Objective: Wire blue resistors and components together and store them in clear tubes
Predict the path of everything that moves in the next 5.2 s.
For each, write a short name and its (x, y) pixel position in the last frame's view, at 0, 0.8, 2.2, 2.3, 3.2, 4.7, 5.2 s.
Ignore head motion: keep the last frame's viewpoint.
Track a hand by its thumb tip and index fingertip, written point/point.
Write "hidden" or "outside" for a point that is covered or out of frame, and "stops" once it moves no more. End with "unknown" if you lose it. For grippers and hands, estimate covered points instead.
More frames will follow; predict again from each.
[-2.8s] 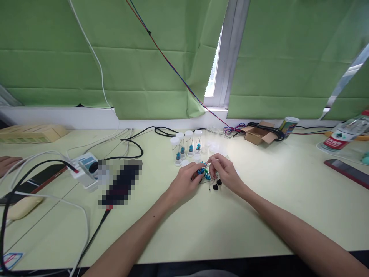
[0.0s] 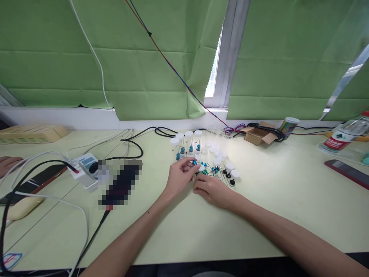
blue component with wire leads: (194, 163) (194, 162) (198, 173) (198, 173) (199, 175) stops
left hand: (201, 166)/(197, 162) (199, 164)/(198, 162) (201, 167)/(202, 173) (201, 167)/(202, 173) (204, 171)/(201, 175) stops
right hand: (196, 189)/(195, 193) (199, 184)/(197, 188) (206, 169)/(205, 174) stops

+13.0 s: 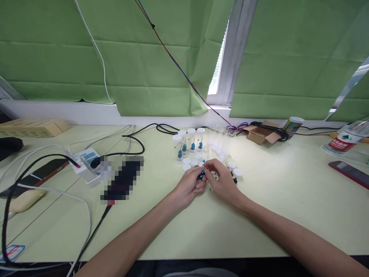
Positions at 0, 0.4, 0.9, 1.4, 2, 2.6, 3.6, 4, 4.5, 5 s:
blue component with wire leads: (202, 175) (198, 171) (196, 167) (196, 168) (198, 171) stops
left hand: (207, 169)/(204, 173) (204, 166)/(202, 170) (200, 163)/(200, 167) (201, 164)/(200, 168) (202, 165)/(202, 169) stops
right hand: (207, 170)/(204, 168) (212, 165)/(208, 164) (214, 165)/(211, 162) (219, 166)/(210, 163) (213, 160)/(210, 163) (212, 162)/(212, 165) (213, 162)/(214, 162) stops

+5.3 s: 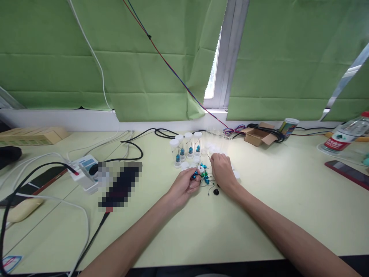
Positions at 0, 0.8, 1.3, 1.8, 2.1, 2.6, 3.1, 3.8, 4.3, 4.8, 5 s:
small resistor with thin wire leads: (209, 155) (208, 163) (206, 166) (202, 174) stops
right hand: (214, 160)/(211, 164) (214, 167)/(207, 165) (212, 168)/(207, 170) (207, 175)/(204, 179) (207, 176)/(203, 180) (207, 176)/(203, 181) (207, 176)/(204, 179) (207, 176)/(204, 180) (205, 177)/(204, 177) (206, 173)/(205, 181) (207, 173)/(205, 179)

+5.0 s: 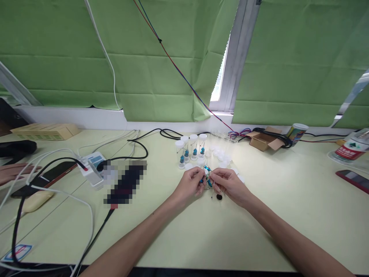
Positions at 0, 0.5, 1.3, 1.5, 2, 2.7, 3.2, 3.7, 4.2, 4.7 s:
blue component with wire leads: (202, 181) (201, 179) (203, 181) (204, 182) (204, 181) (201, 181) (200, 181) (201, 180) (203, 178) (202, 170)
right hand: (212, 175)/(210, 182) (212, 176)/(210, 178) (213, 174)/(212, 180) (213, 173)/(213, 180) (214, 171)/(208, 180) (212, 176)/(206, 177) (212, 176)/(205, 176) (212, 178)/(209, 176) (213, 175)/(211, 176) (215, 171)/(213, 174)

